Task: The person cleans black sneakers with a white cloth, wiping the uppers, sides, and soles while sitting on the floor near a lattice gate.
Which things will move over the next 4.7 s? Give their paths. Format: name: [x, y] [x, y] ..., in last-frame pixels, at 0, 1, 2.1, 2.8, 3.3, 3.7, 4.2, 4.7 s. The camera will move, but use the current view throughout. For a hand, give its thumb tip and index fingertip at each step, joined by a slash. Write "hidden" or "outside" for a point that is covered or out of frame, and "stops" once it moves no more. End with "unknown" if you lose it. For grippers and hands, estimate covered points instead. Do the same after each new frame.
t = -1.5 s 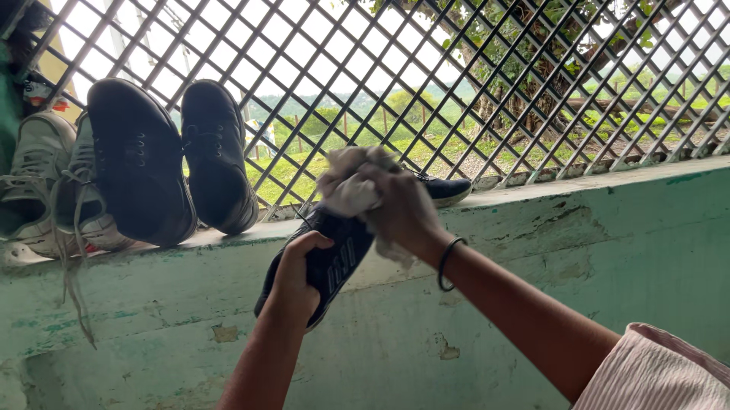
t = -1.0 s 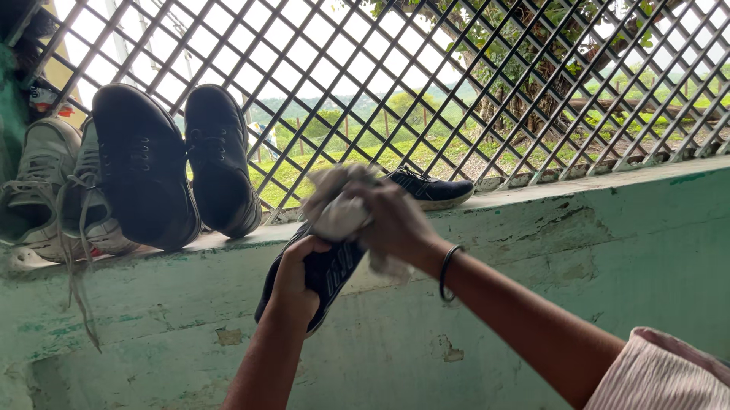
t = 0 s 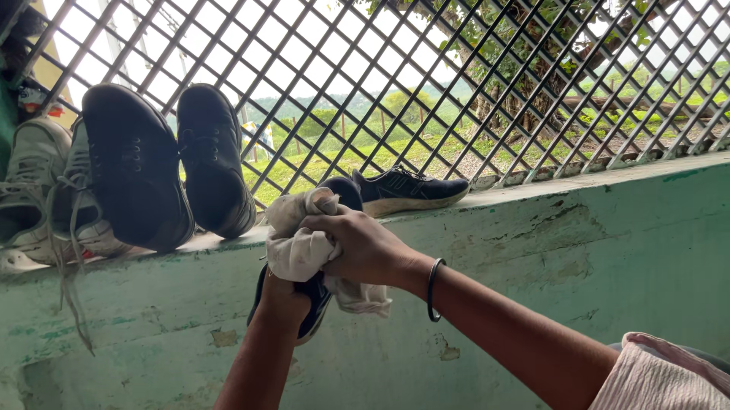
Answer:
black sneaker with white sole: [310, 273] [320, 257] [333, 262] [323, 273] [328, 262] [322, 270] [319, 284] [285, 274]
white cloth: [308, 241] [342, 197] [365, 183] [333, 217] [350, 194] [335, 211] [307, 246] [324, 232]
left hand: [307, 236]/[322, 219] [310, 239]/[319, 231] [325, 239]/[334, 233] [287, 220]/[324, 210] [282, 211]/[337, 214] [256, 224]/[326, 219] [247, 236]/[309, 206] [352, 252]/[350, 251]
right hand: [328, 273]/[308, 227] [340, 223]/[346, 186] [356, 206]/[367, 169] [333, 244]/[333, 208] [357, 218]/[355, 186] [337, 232]/[338, 203] [331, 273]/[311, 235] [332, 255]/[323, 218]

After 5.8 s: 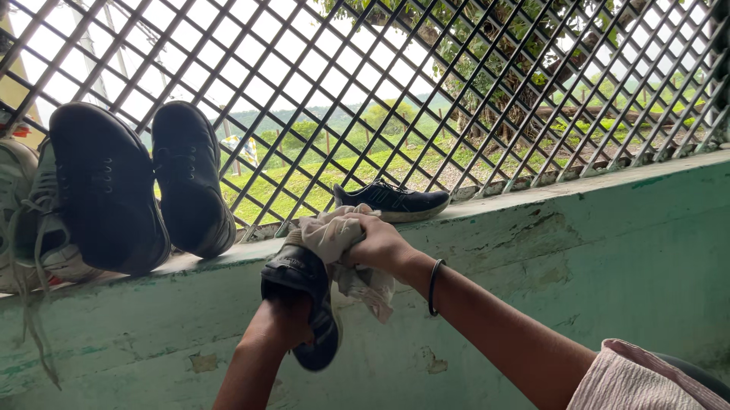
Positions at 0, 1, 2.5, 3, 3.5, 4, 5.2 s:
black sneaker with white sole: [300, 290] [290, 245] [301, 226] [310, 224] [277, 249] [259, 260] [272, 288]
white cloth: [342, 245] [354, 245] [369, 219] [314, 182] [317, 255] [293, 263] [263, 222]
left hand: [310, 344]/[312, 285] [307, 265]/[314, 247] [283, 205]/[295, 200] [309, 193]/[320, 189] [270, 220]/[270, 228] [248, 224]/[240, 224] [247, 235]/[239, 234]
right hand: [345, 264]/[334, 229] [324, 219]/[319, 198] [327, 195]/[343, 153] [287, 193]/[296, 152] [288, 208]/[298, 183] [241, 239]/[241, 193] [254, 273]/[251, 217]

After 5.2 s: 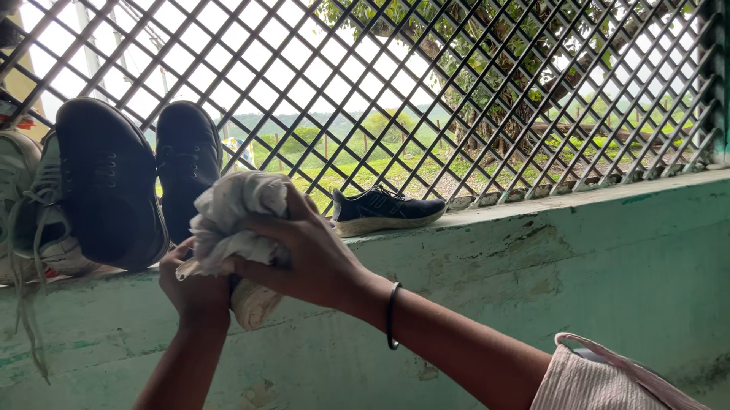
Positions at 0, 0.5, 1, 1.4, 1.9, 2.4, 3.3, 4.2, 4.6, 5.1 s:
black sneaker with white sole: [253, 290] [265, 279] [272, 273] [260, 308] [267, 300] [273, 290] [250, 320] [257, 295] [255, 311] [266, 290]
white cloth: [242, 222] [289, 215] [315, 218] [248, 241] [275, 241] [322, 236] [238, 245] [281, 241] [251, 244] [313, 240]
left hand: [227, 236]/[218, 235] [227, 233]/[219, 242] [228, 234]/[223, 244] [233, 248]/[220, 247] [232, 243]/[225, 252] [234, 248]/[231, 255] [227, 256]/[217, 254] [220, 250]/[223, 259] [214, 248]/[215, 253] [220, 250]/[223, 258]
right hand: [232, 274]/[230, 217] [277, 251]/[279, 205] [294, 251]/[297, 221] [247, 288]/[236, 232] [277, 277]/[281, 231] [306, 259]/[311, 226] [241, 301]/[234, 255] [270, 280]/[265, 237] [256, 290]/[249, 245] [291, 257]/[296, 222]

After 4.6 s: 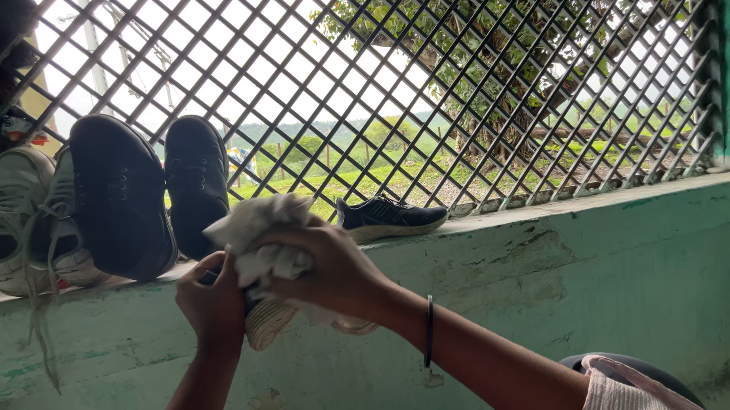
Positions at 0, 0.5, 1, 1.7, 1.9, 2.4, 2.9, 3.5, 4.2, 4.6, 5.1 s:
black sneaker with white sole: [269, 307] [281, 288] [283, 289] [285, 286] [286, 289] [288, 286] [277, 299] [273, 311] [277, 303] [284, 302] [294, 309]
white cloth: [269, 241] [327, 238] [319, 258] [338, 262] [341, 265] [346, 264] [310, 276] [295, 278] [319, 279] [321, 268] [343, 282]
left hand: [230, 246]/[230, 250] [236, 248]/[238, 256] [239, 248]/[240, 255] [239, 249]/[238, 257] [240, 251]/[240, 260] [238, 250]/[238, 258] [238, 251]/[235, 258] [246, 257]/[233, 256] [241, 256]/[241, 261] [252, 258]/[251, 262] [276, 269]/[271, 273]
right hand: [275, 287]/[267, 243] [307, 255]/[311, 220] [303, 261]/[304, 224] [318, 263]/[312, 229] [315, 263]/[315, 226] [324, 260]/[321, 228] [289, 285]/[274, 246] [276, 296]/[259, 259] [292, 279]/[281, 242] [294, 274]/[289, 244] [319, 268]/[318, 239]

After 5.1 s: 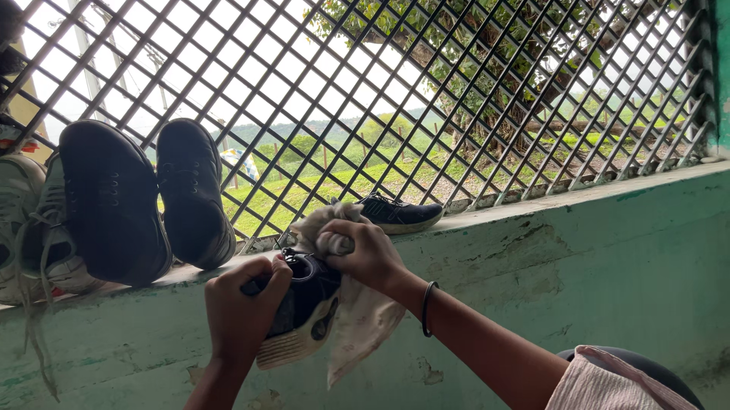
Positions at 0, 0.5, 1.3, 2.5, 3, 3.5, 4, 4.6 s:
black sneaker with white sole: [300, 301] [298, 301] [297, 301] [288, 290] [272, 296] [272, 298] [283, 287] [280, 294]
white cloth: [348, 273] [358, 279] [349, 273] [359, 273] [319, 255] [296, 250] [341, 263] [317, 257]
left hand: [281, 260]/[276, 265] [272, 261]/[268, 272] [270, 264]/[266, 271] [239, 265]/[238, 266] [240, 259]/[244, 260] [252, 256]/[244, 253] [239, 258]/[237, 259] [238, 256]/[235, 256]
right hand: [324, 259]/[321, 231] [322, 258]/[325, 236] [327, 261]/[334, 234] [344, 257]/[346, 229] [295, 240]/[292, 208] [281, 256]/[287, 222] [321, 257]/[318, 224] [307, 271]/[297, 228]

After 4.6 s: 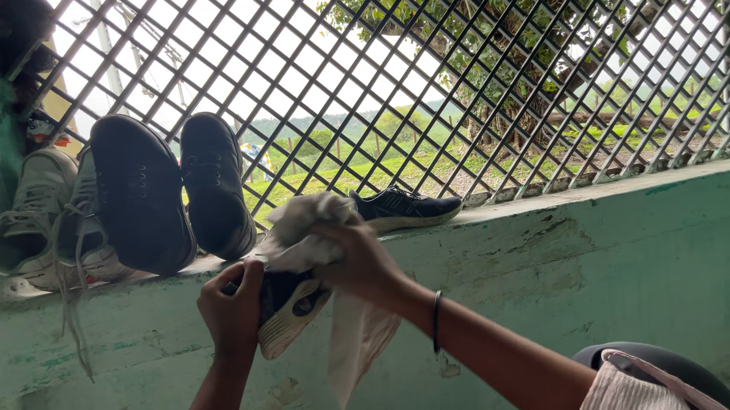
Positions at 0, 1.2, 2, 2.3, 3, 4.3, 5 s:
black sneaker with white sole: [293, 296] [286, 309] [289, 306] [297, 293] [269, 283] [255, 171] [265, 177]
white cloth: [328, 260] [306, 268] [317, 268] [370, 277] [353, 278] [326, 288] [295, 305]
left hand: [253, 260]/[250, 260] [256, 265]/[253, 264] [259, 267]/[251, 264] [250, 269]/[247, 271] [195, 246]/[204, 253] [295, 203]/[278, 214] [289, 234]/[284, 221]
right hand: [319, 274]/[309, 231] [303, 295]/[289, 254] [310, 285]/[295, 250] [352, 261]/[349, 242] [341, 246]/[343, 223] [292, 202]/[301, 215] [293, 215]/[301, 221]

